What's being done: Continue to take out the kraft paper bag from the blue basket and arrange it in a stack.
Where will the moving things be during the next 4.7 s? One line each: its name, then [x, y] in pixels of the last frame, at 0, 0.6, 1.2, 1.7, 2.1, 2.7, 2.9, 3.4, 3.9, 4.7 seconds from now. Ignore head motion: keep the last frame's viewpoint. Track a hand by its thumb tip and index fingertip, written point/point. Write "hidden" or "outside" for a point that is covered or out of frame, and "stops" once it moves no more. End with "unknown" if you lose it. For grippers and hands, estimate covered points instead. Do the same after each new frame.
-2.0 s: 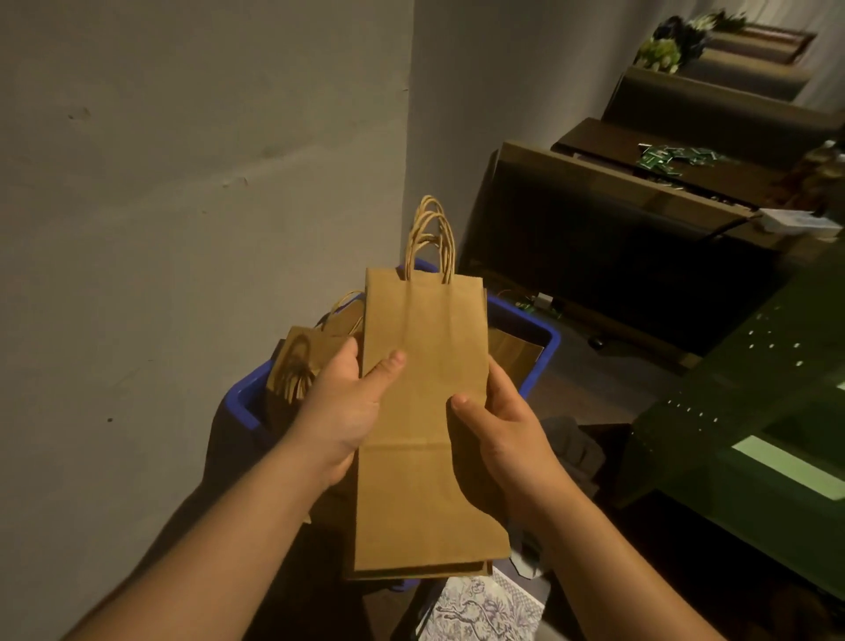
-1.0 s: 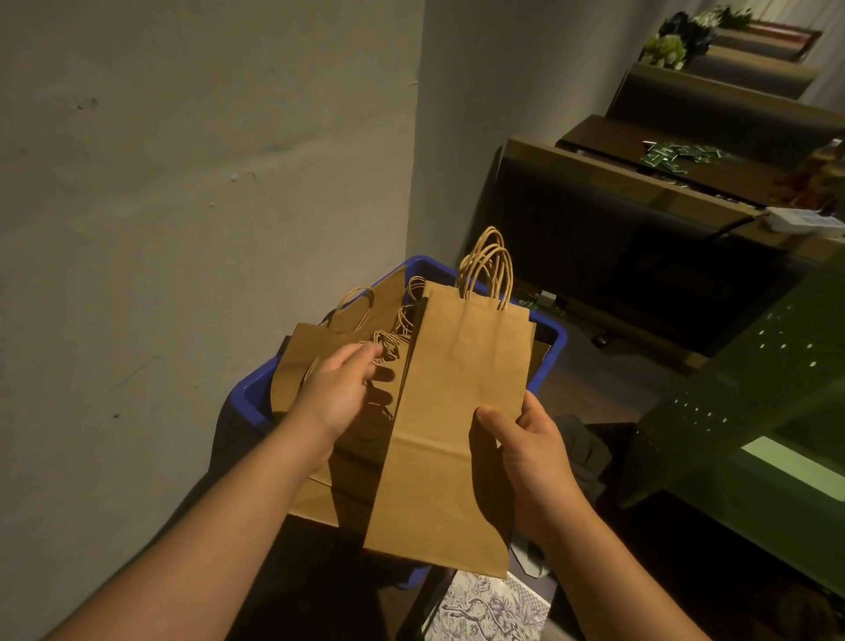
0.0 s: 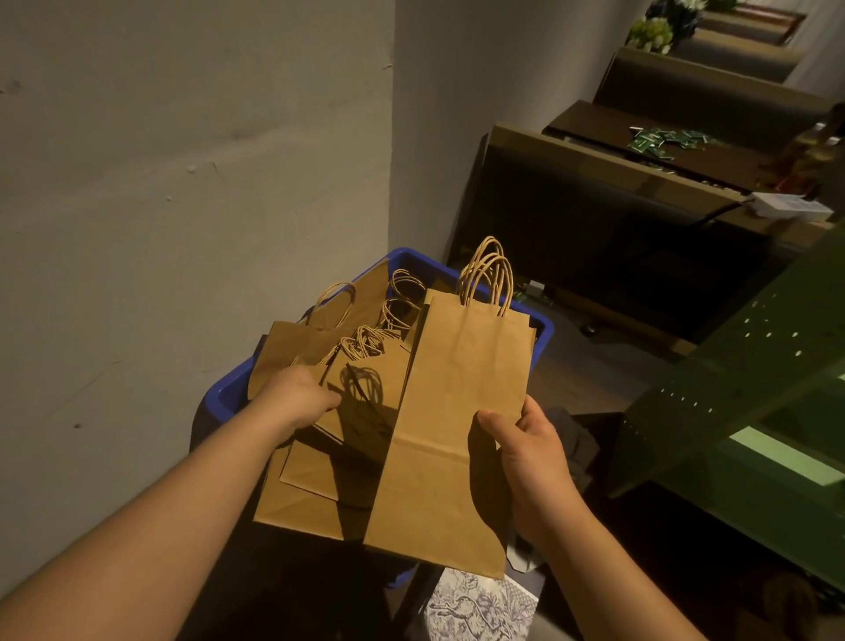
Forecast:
stack of narrow kraft paper bags: [454, 434] [457, 440] [450, 421] [454, 422] [461, 443] [473, 443] [471, 439] [457, 439] [456, 445] [463, 443]
small bunch of narrow kraft paper bags: [363, 397] [359, 406] [332, 406] [370, 380] hidden hidden hidden hidden hidden hidden
left hand: [335, 395]/[320, 389] [337, 407]/[328, 398] [327, 416]/[335, 383] [388, 397]/[359, 337] [429, 365]/[397, 345] [463, 388]/[427, 350] [413, 362]/[413, 354] [321, 405]/[307, 411] [332, 429]/[316, 410] [312, 436]/[308, 408]

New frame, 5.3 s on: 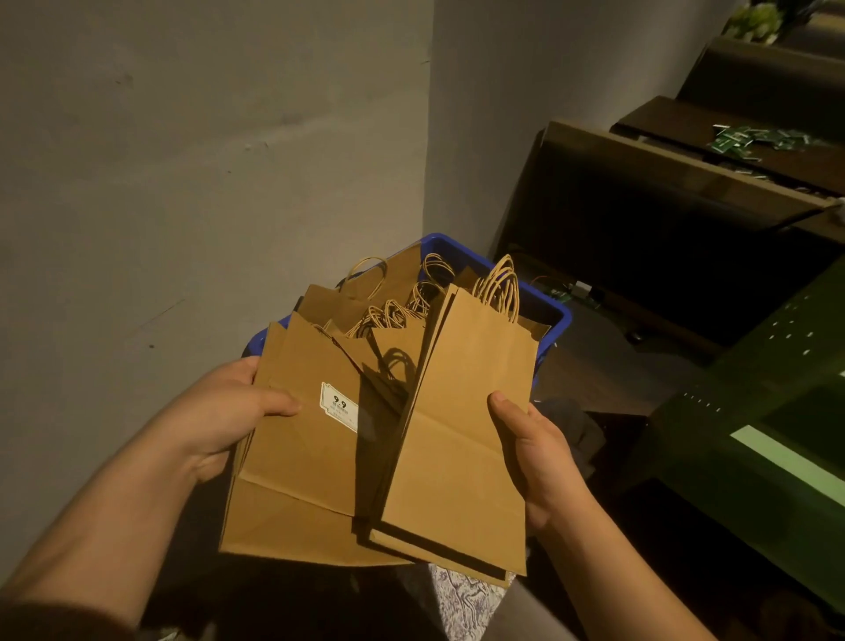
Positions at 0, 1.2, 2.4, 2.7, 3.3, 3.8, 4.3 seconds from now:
stack of narrow kraft paper bags: [466, 430] [493, 409] [531, 409] [549, 415] [560, 428] [562, 399] [550, 365]
large kraft paper bags with white label: [312, 436] [340, 435] stops
small bunch of narrow kraft paper bags: [396, 359] [396, 359] [436, 324] [459, 341] [479, 330] [462, 334] [469, 325]
left hand: [302, 409]/[304, 383] [388, 363]/[383, 369] [430, 305]/[425, 308] [451, 325]/[450, 334] [473, 322]/[463, 343] [460, 325]/[447, 307] [492, 305]/[496, 272]
right hand: [491, 396]/[480, 388] [519, 378]/[510, 384] [562, 383]/[549, 380] [586, 394]/[563, 394] [600, 408]/[573, 415] [593, 378]/[590, 377] [585, 347]/[594, 327]

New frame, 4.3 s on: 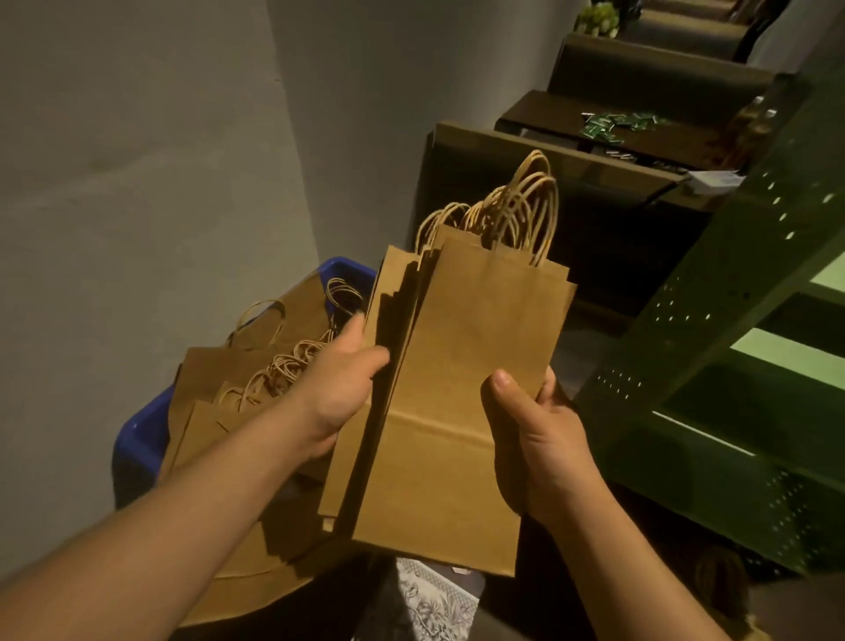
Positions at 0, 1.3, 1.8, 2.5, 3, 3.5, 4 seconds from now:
stack of narrow kraft paper bags: [462, 403] [476, 442] [478, 446] [471, 450] [471, 453] [467, 456] [463, 448]
small bunch of narrow kraft paper bags: hidden hidden [345, 434] [350, 430] [351, 425] [347, 419] [314, 398]
left hand: [394, 346]/[393, 306] [411, 331]/[422, 345] [312, 394]/[316, 394] [332, 409]/[318, 412] [337, 405]/[327, 401] [334, 401]/[325, 397] [298, 410]/[302, 388]
right hand: [493, 380]/[500, 352] [500, 400]/[499, 399] [498, 405]/[501, 399] [493, 405]/[498, 399] [495, 408]/[497, 403] [492, 414]/[494, 413] [489, 407]/[467, 411]

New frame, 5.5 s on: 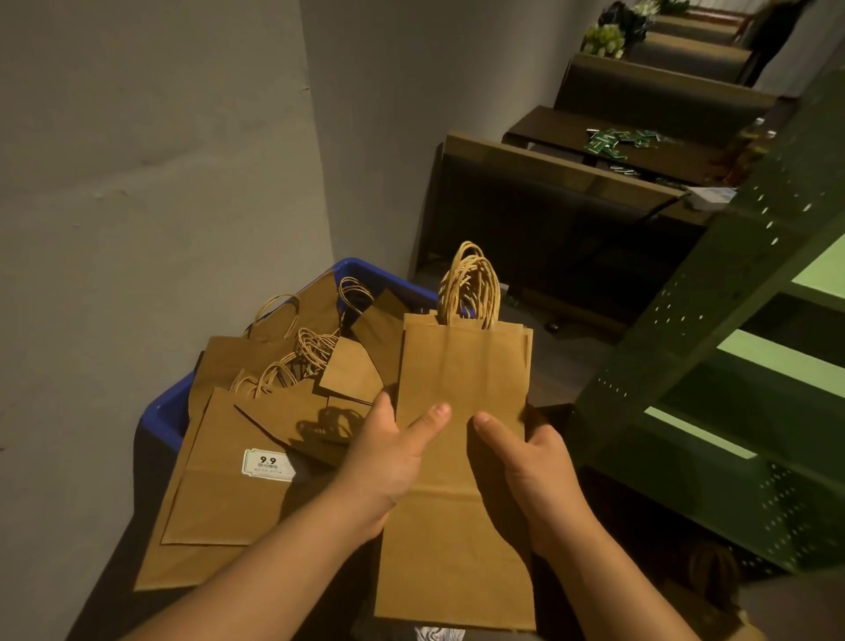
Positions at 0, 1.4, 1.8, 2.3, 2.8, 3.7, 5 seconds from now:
stack of narrow kraft paper bags: [459, 469] [489, 462] [494, 461] [498, 466] [507, 434] [491, 454] [471, 489]
small bunch of narrow kraft paper bags: [357, 370] [357, 370] [380, 363] [404, 345] [409, 357] [423, 415] hidden
left hand: [450, 390]/[403, 367] [350, 371]/[335, 378] [365, 367]/[360, 379] [403, 360]/[402, 377] [402, 370]/[381, 354] [417, 362]/[410, 356] [475, 424]/[401, 384]
right hand: [473, 409]/[492, 423] [516, 419]/[516, 454] [521, 420]/[512, 443] [527, 425]/[520, 454] [537, 392]/[512, 399] [525, 408]/[516, 408] [471, 425]/[484, 437]

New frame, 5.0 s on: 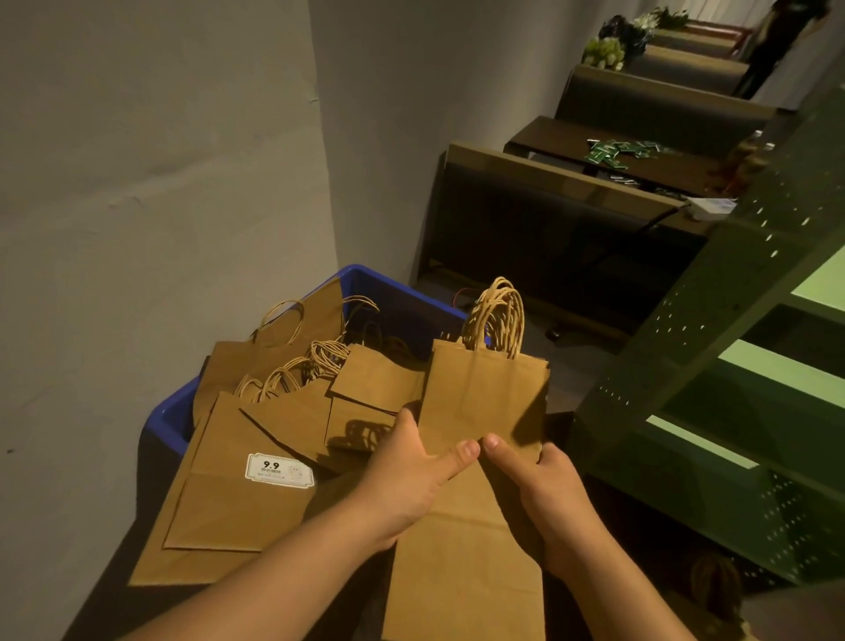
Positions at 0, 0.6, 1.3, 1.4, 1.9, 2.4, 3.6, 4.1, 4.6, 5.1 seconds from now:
stack of narrow kraft paper bags: [475, 496] [482, 476] [495, 474] [497, 475] [496, 483] [503, 475] [498, 466] [482, 477] [476, 489] [471, 501]
small bunch of narrow kraft paper bags: [380, 381] [380, 381] [399, 369] [400, 368] [394, 375] [385, 373] [402, 420] [416, 429] hidden hidden
left hand: [480, 431]/[406, 391] [369, 364]/[379, 379] [357, 383]/[361, 403] [360, 381]/[367, 403] [382, 405]/[376, 413] [364, 394]/[329, 386] [421, 394]/[392, 368] [444, 375]/[409, 347] [481, 472]/[436, 423] [469, 424]/[432, 421]
right hand: [476, 432]/[488, 444] [498, 423]/[505, 442] [518, 434]/[515, 464] [518, 433]/[514, 464] [517, 433]/[513, 462] [529, 428]/[523, 447] [521, 412]/[524, 393] [513, 417]/[524, 404] [491, 429]/[502, 434] [478, 429]/[495, 438]

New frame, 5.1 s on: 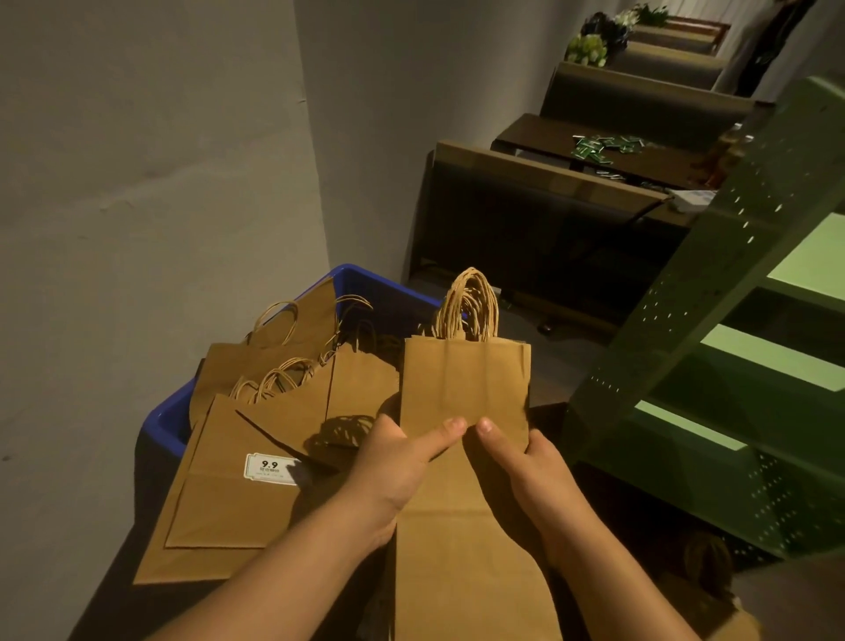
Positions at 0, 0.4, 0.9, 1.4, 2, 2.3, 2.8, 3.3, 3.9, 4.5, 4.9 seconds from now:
stack of narrow kraft paper bags: [469, 489] [475, 474] [480, 458] [491, 461] [493, 452] [489, 439] [494, 482] [499, 489] [524, 538] outside outside
narrow kraft paper bag: [363, 394] [363, 394] [363, 394] [382, 371] [370, 332] [399, 359] hidden hidden hidden hidden hidden
left hand: [464, 414]/[429, 414] [458, 357]/[422, 378] [360, 387]/[344, 396] [377, 394]/[366, 401] [355, 341]/[356, 330] [406, 380]/[409, 343] [490, 405]/[431, 400] [498, 447]/[440, 410] [536, 463]/[499, 473] outside outside/[626, 630]
right hand: [474, 418]/[490, 428] [481, 419]/[498, 425] [491, 411]/[504, 434] [506, 418]/[508, 451] [510, 407]/[511, 421] [494, 395]/[522, 382] [510, 431]/[523, 402] [506, 441]/[510, 420] [532, 483]/[549, 450] outside/[737, 607] outside/[704, 628]

